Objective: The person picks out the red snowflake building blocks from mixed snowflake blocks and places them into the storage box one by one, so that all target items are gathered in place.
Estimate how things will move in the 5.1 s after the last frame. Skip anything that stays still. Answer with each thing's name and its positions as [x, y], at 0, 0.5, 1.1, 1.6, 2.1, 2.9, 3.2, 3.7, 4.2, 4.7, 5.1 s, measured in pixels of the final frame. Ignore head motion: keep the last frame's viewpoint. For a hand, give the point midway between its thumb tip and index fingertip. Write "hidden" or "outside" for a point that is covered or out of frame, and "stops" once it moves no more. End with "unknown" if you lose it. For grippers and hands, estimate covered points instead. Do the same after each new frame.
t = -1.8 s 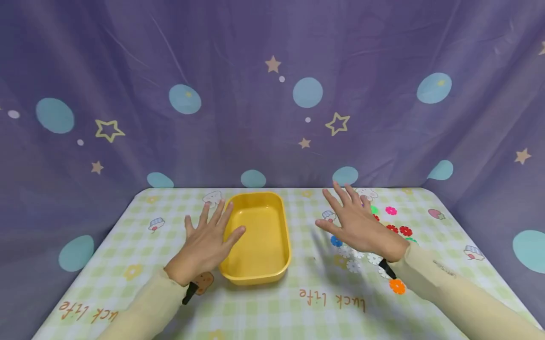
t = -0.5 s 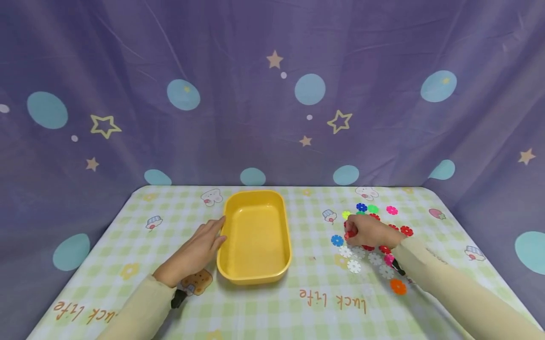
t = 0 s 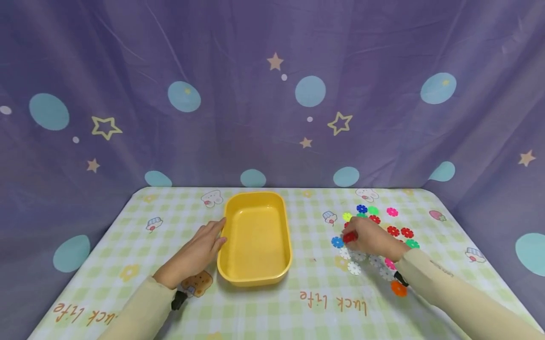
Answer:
red snowflake block: [349, 237] [291, 246] [269, 262] [273, 264] stops
red snowflake block: hidden [349, 226] [349, 226] [348, 225] [348, 225] [350, 224] [349, 226] [286, 234] [269, 251] stops
right hand: [337, 242] [282, 249] [272, 261] [292, 224] [340, 228] [339, 228] [337, 229] [279, 238] [265, 252] [310, 223] [353, 239]

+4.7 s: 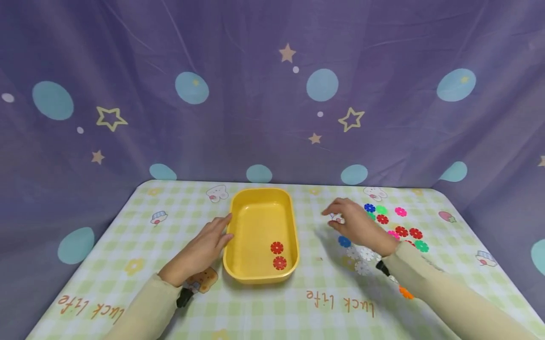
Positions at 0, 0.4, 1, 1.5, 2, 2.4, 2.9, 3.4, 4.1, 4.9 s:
red snowflake block: [368, 236] [368, 236] [365, 233] [356, 235] [344, 235] [334, 236] [333, 235] [307, 221] [271, 242] [272, 236]
right hand: [318, 222] [361, 238] [361, 238] [352, 238] [338, 238] [325, 240] [324, 240] [300, 225] [265, 245] [271, 236]

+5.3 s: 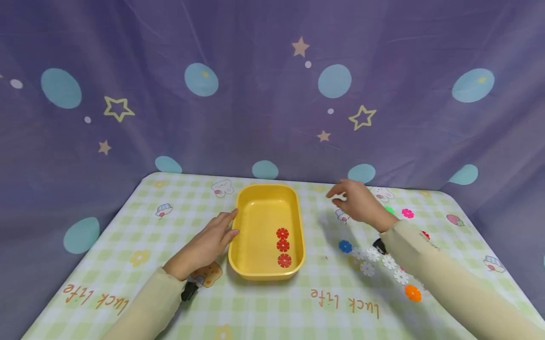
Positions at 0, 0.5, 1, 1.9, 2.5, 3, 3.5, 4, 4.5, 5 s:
red snowflake block: [389, 220] [389, 219] [389, 215] [385, 218] [382, 220] [362, 212] [282, 225] stops
right hand: [323, 202] [381, 220] [379, 221] [377, 224] [370, 224] [351, 214] [276, 227] [276, 223] [355, 214] [401, 235]

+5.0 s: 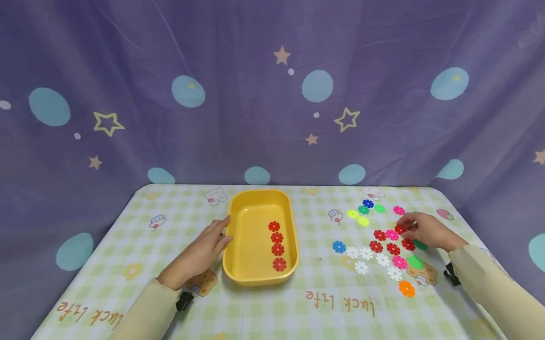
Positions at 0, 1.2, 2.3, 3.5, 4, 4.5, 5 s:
red snowflake block: [400, 229] [357, 209] [270, 217] [274, 216] stops
right hand: [392, 233] [349, 214] [265, 219] [343, 216] [390, 241] [398, 244] [409, 247]

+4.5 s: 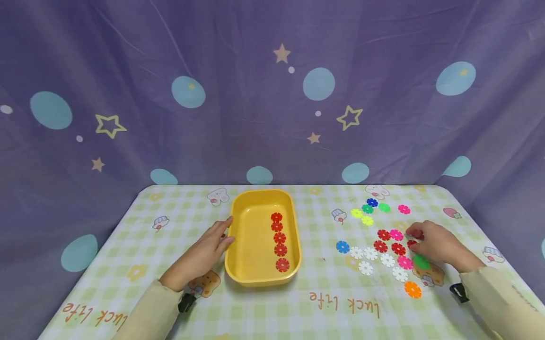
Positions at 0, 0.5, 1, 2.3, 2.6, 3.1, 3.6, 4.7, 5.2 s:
red snowflake block: [412, 245] [412, 245] [412, 245] [412, 245] [414, 250] [416, 254] [417, 255] [419, 258] [420, 259]
right hand: [404, 244] [414, 248] [419, 249] [406, 236] [405, 245] [400, 248] [403, 251] [407, 254] [408, 255]

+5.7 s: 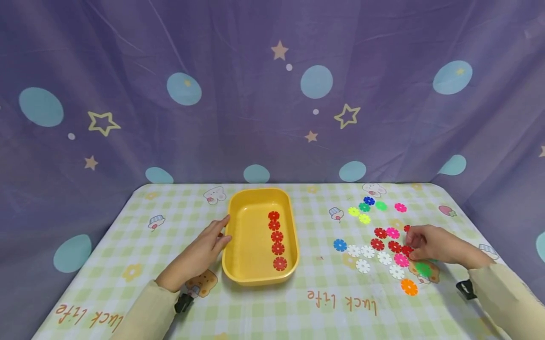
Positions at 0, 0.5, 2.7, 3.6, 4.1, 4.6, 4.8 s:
red snowflake block: [407, 250] [404, 250] [256, 264] stops
right hand: [401, 253] [397, 254] [396, 230] [403, 233] [403, 237] [401, 238] [395, 232]

